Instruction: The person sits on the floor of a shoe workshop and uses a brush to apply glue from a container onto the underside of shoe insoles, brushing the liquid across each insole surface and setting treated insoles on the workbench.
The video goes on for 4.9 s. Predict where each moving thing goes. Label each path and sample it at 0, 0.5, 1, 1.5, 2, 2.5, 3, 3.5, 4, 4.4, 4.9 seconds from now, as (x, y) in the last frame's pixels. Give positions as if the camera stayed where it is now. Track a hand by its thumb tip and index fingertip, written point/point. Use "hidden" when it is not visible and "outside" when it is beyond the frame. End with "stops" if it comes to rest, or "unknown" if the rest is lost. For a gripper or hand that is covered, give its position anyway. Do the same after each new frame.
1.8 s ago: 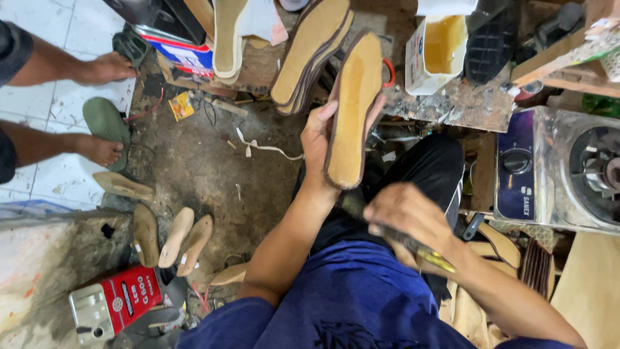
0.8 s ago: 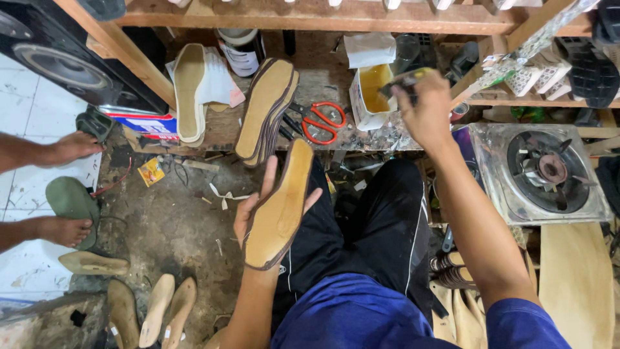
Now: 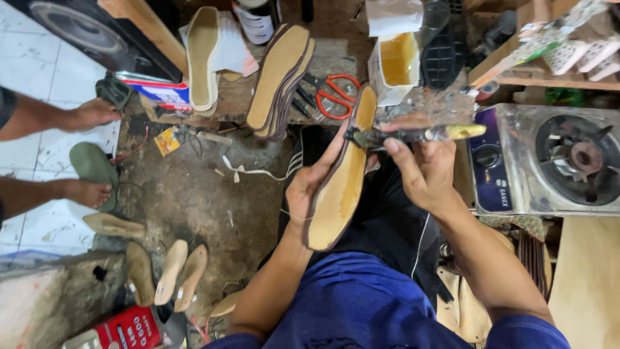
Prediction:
glue brush with yellow-tipped handle: (418, 135) (375, 216) (390, 180) (390, 173) (359, 259) (347, 284) (369, 278) (387, 211) (396, 178) (413, 140) (397, 183)
tan insole with brown edging: (344, 170) (332, 157) (322, 142) (335, 135) (313, 121) (339, 141) (329, 131) (343, 140) (351, 149) (349, 164) (319, 164)
left hand: (316, 166)/(355, 122) (313, 153)/(331, 111) (300, 148)/(314, 98) (306, 142)/(323, 90) (295, 134)/(310, 82) (323, 133)/(345, 94) (306, 136)/(327, 88) (325, 148)/(344, 96) (310, 133)/(355, 112) (321, 172)/(351, 121) (300, 158)/(316, 116)
right hand: (390, 140)/(389, 129) (352, 214)/(348, 202) (370, 181)/(369, 171) (371, 167)/(370, 158) (345, 250)/(338, 239) (335, 265)/(324, 257) (348, 265)/(342, 252) (361, 205)/(360, 198) (367, 179)/(370, 168) (393, 131)/(395, 126) (381, 193)/(376, 186)

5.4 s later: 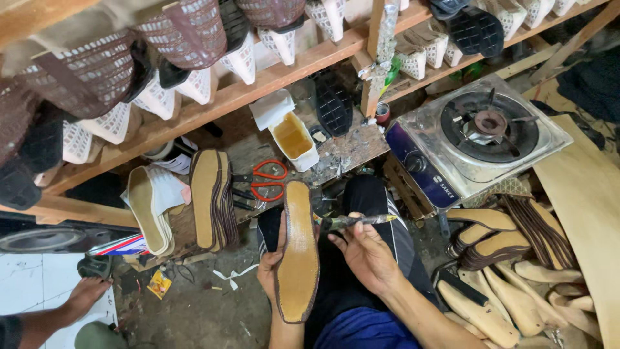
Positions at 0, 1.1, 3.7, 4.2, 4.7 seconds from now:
glue brush with yellow-tipped handle: (356, 221) (374, 201) (393, 181) (384, 201) (415, 201)
tan insole with brown edging: (298, 252) (339, 199) hidden hidden hidden
left hand: (276, 257)/(288, 213) (323, 249)/(318, 224) unknown
right hand: (361, 225)/(350, 217) (381, 201)/(365, 191) (394, 180)/(381, 174) (390, 202)/(380, 204) (417, 205)/(411, 205)

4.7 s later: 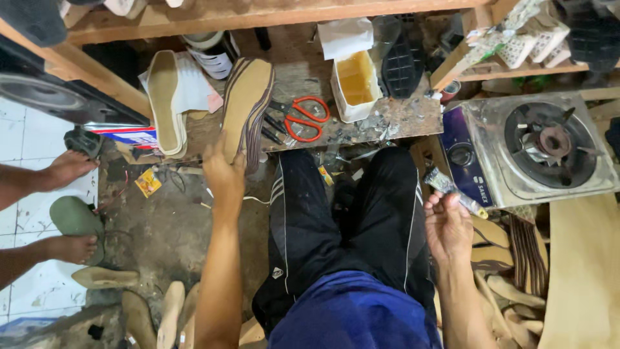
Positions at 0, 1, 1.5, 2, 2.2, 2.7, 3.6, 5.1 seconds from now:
glue brush with yellow-tipped handle: (455, 193) (373, 76) (412, 80) (380, 148) (379, 139) (362, 184) (357, 219) (391, 126)
tan insole with brown edging: (244, 109) (315, 248) (293, 182) (324, 155) (326, 152) (321, 143) (309, 140) (321, 202)
left hand: (244, 153)/(223, 131) (304, 260)/(317, 221) (266, 183)/(289, 151) (299, 162)/(313, 122) (301, 158)/(317, 121) (289, 144)/(312, 113) (288, 143)/(304, 108) (297, 206)/(316, 152)
right hand: (457, 198)/(449, 196) (365, 85)/(376, 78) (392, 89)/(397, 84) (353, 156)/(353, 148) (353, 144)/(354, 139) (336, 191)/(333, 183) (340, 216)/(334, 207) (365, 137)/(362, 128)

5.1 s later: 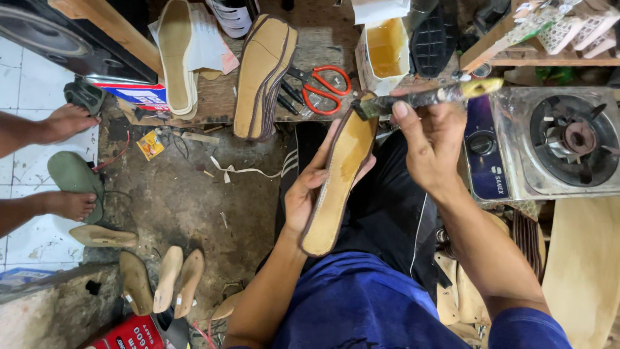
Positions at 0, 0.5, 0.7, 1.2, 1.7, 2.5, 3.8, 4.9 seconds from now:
glue brush with yellow-tipped handle: (428, 98) (374, 188) (360, 238) (388, 148) (364, 239) (386, 172) (415, 124) (410, 155)
tan insole with brown edging: (341, 174) (333, 151) (313, 147) (329, 148) (302, 135) (324, 142) (325, 163) (358, 162)
left hand: (320, 175)/(342, 121) (294, 140)/(323, 101) (298, 145)/(296, 97) (302, 151)/(321, 95) (280, 133)/(294, 90) (297, 161)/(305, 101) (296, 175)/(312, 112) (345, 157)/(360, 129)
right hand: (398, 107)/(396, 98) (349, 191)/(346, 181) (339, 229)/(335, 218) (366, 145)/(367, 135) (347, 227)/(343, 219) (360, 169)/(358, 159) (399, 117)/(393, 108) (414, 159)/(399, 141)

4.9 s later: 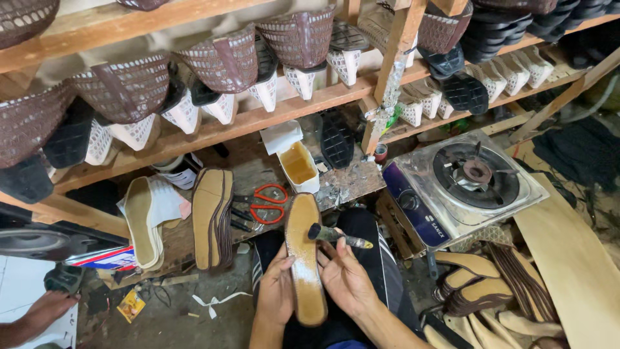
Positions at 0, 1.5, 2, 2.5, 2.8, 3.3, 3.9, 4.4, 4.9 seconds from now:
glue brush with yellow-tipped handle: (341, 238) (363, 217) (370, 219) (373, 220) (394, 209) (321, 164) (315, 187) (321, 193) (294, 185)
tan insole with brown edging and loose thread: (206, 218) (206, 218) (206, 218) (206, 218) (205, 204) (209, 228) (232, 265) (251, 267) (284, 271)
right hand: (345, 240)/(330, 230) (366, 218)/(351, 207) (372, 220)/(359, 211) (373, 223)/(365, 215) (394, 212)/(385, 207) (315, 172)/(316, 163) (296, 196)/(294, 184) (299, 200)/(297, 188) (260, 246)/(292, 165)

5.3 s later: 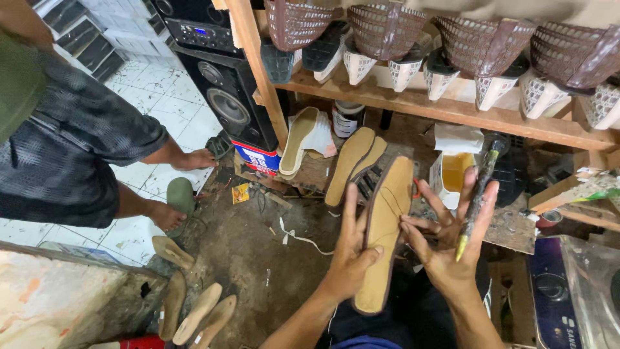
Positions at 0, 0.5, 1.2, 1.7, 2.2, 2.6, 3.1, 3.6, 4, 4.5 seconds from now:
glue brush with yellow-tipped handle: (479, 199) (531, 226) (509, 214) (493, 228) (439, 205) (412, 226) (422, 221) (425, 238) (527, 207) (466, 185)
tan insole with brown edging and loose thread: (384, 235) (393, 162) (409, 234) (342, 195) (362, 187) (354, 210) (361, 212) (365, 213) (355, 220) (353, 229)
left hand: (380, 248)/(354, 191) (383, 197)/(334, 104) (386, 232)/(393, 190) (346, 188)/(325, 163) (370, 217)/(331, 178) (336, 203)/(360, 189) (355, 212)/(341, 185) (371, 217)/(363, 183) (334, 207)/(360, 186) (332, 219)/(365, 198)
right hand: (411, 230)/(500, 186) (455, 233)/(556, 210) (407, 238)/(527, 211) (428, 248)/(504, 218) (383, 234)/(458, 198) (358, 252)/(412, 211) (379, 246)/(438, 208) (380, 270)/(447, 228) (498, 201)/(507, 193) (459, 190)/(468, 182)

